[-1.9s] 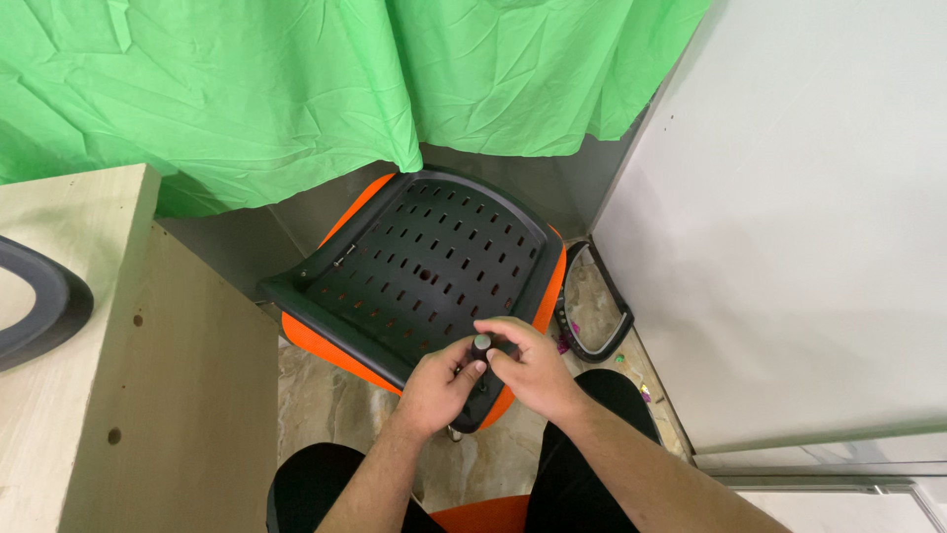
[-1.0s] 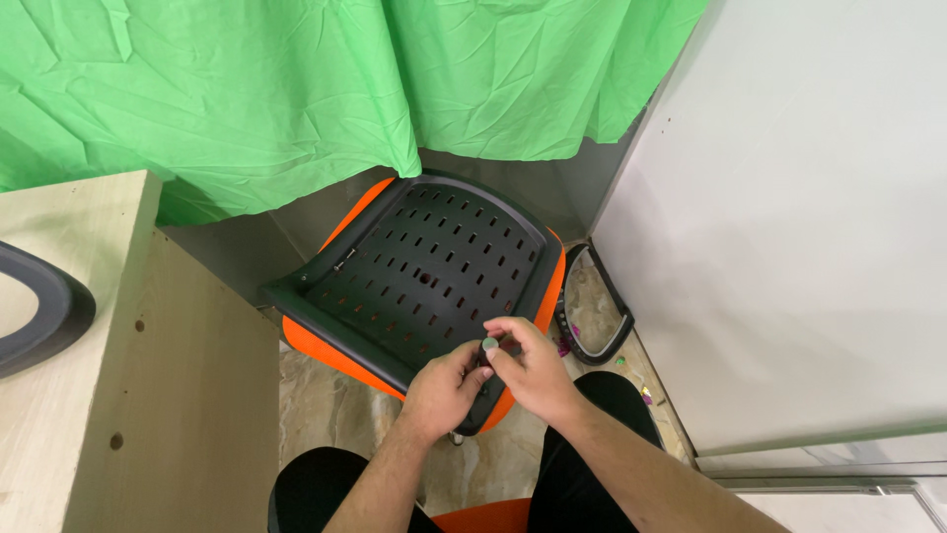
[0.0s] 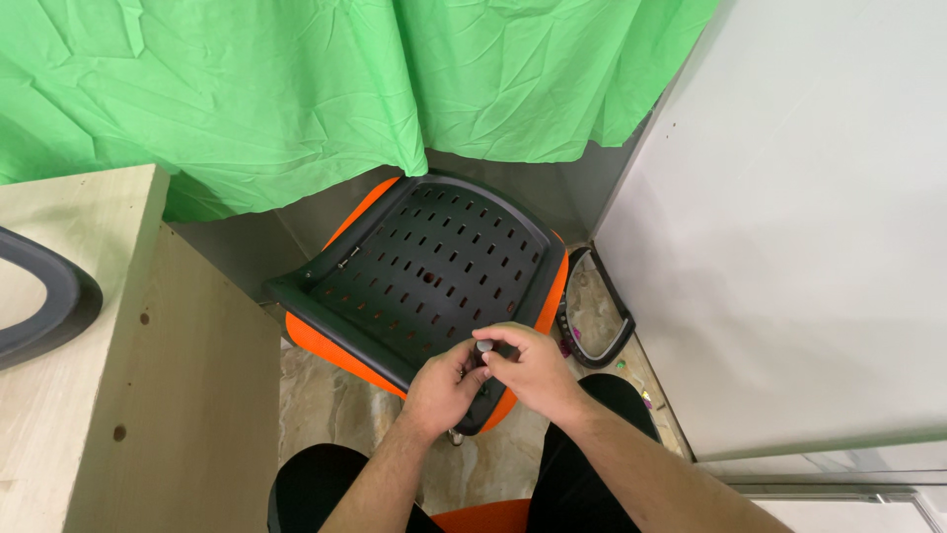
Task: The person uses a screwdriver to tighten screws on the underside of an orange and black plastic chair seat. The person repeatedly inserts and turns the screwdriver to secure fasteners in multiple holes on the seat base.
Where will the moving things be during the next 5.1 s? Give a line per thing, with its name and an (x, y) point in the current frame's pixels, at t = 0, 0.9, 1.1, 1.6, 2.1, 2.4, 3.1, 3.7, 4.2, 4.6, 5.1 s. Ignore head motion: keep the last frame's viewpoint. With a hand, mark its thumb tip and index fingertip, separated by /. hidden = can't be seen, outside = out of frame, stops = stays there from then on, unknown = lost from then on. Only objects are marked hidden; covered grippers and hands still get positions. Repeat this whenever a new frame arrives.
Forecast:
dark-handled screwdriver with metal cap: (482, 351) (465, 343) (445, 334) (471, 340) (472, 345) (451, 342) (408, 358) (417, 361) stops
left hand: (489, 370)/(485, 353) (481, 353)/(470, 335) (461, 338)/(450, 316) (484, 351)/(472, 315) (482, 358)/(472, 321) (467, 347)/(448, 319) (424, 360)/(405, 336) (435, 365)/(415, 337) stops
right hand: (486, 356)/(476, 337) (488, 347)/(492, 337) (487, 352)/(471, 365) (474, 345)/(458, 353) (471, 360)/(466, 358) (464, 366)/(463, 371) (472, 408)/(468, 402) (473, 416)/(467, 408) (474, 409)/(465, 404) (476, 417)/(469, 410) (477, 413)/(472, 412)

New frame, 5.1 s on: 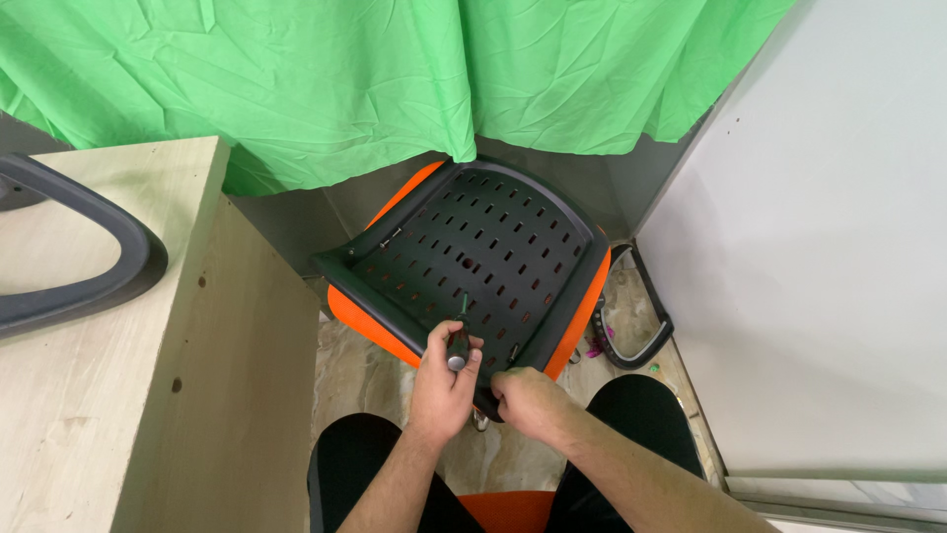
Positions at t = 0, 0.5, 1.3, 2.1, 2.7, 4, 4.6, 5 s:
dark-handled screwdriver with metal cap: (459, 348) (458, 348) (461, 350) (509, 344) (551, 328) (548, 330) (535, 334) (518, 340)
left hand: (475, 351)/(459, 324) (474, 352)/(458, 324) (478, 353)/(461, 325) (503, 367)/(488, 318) (510, 397)/(495, 392) (501, 397)/(499, 387) (502, 399)/(491, 389) (511, 396)/(506, 376)
right hand: (507, 403)/(502, 401) (505, 401)/(501, 396) (497, 394)/(505, 393) (506, 357)/(501, 328) (543, 332)/(549, 317) (539, 336)/(543, 326) (523, 342)/(530, 307) (517, 348)/(508, 309)

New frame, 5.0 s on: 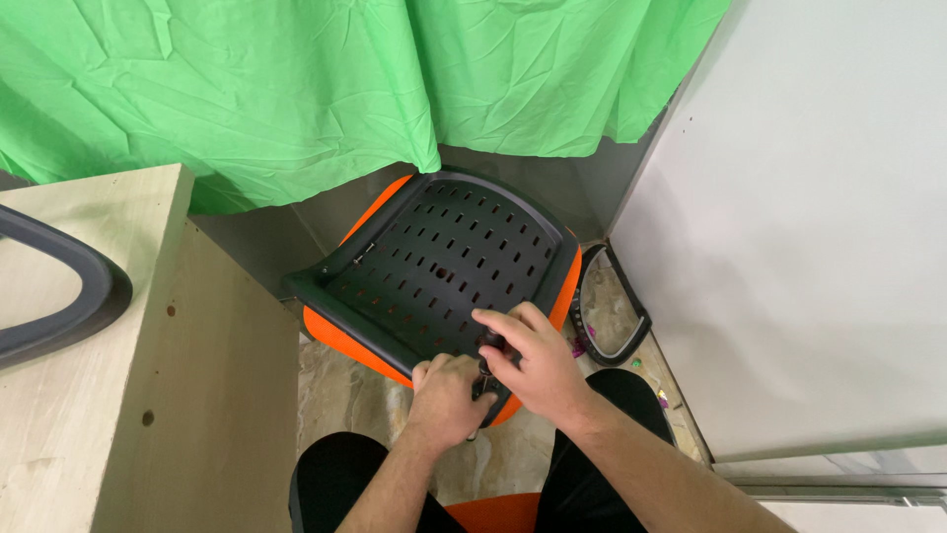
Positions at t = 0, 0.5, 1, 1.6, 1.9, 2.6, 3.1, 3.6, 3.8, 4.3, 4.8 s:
left hand: (490, 403)/(484, 383) (490, 385)/(487, 356) (478, 374)/(487, 353) (480, 381)/(484, 354) (480, 377)/(485, 355) (475, 372)/(486, 354) (483, 379)/(485, 361) stops

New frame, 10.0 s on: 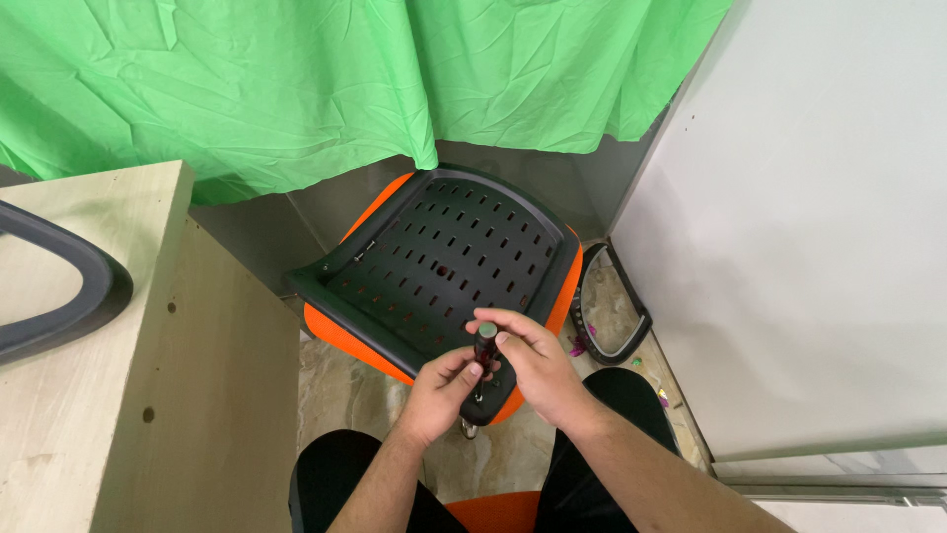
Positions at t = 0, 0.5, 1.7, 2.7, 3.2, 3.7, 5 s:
right hand: (502, 338)/(479, 320) (487, 340)/(483, 324) (497, 341)/(481, 322) (496, 344)/(480, 324) (502, 343)/(484, 321) (487, 351)/(483, 323) (491, 351)/(478, 333)

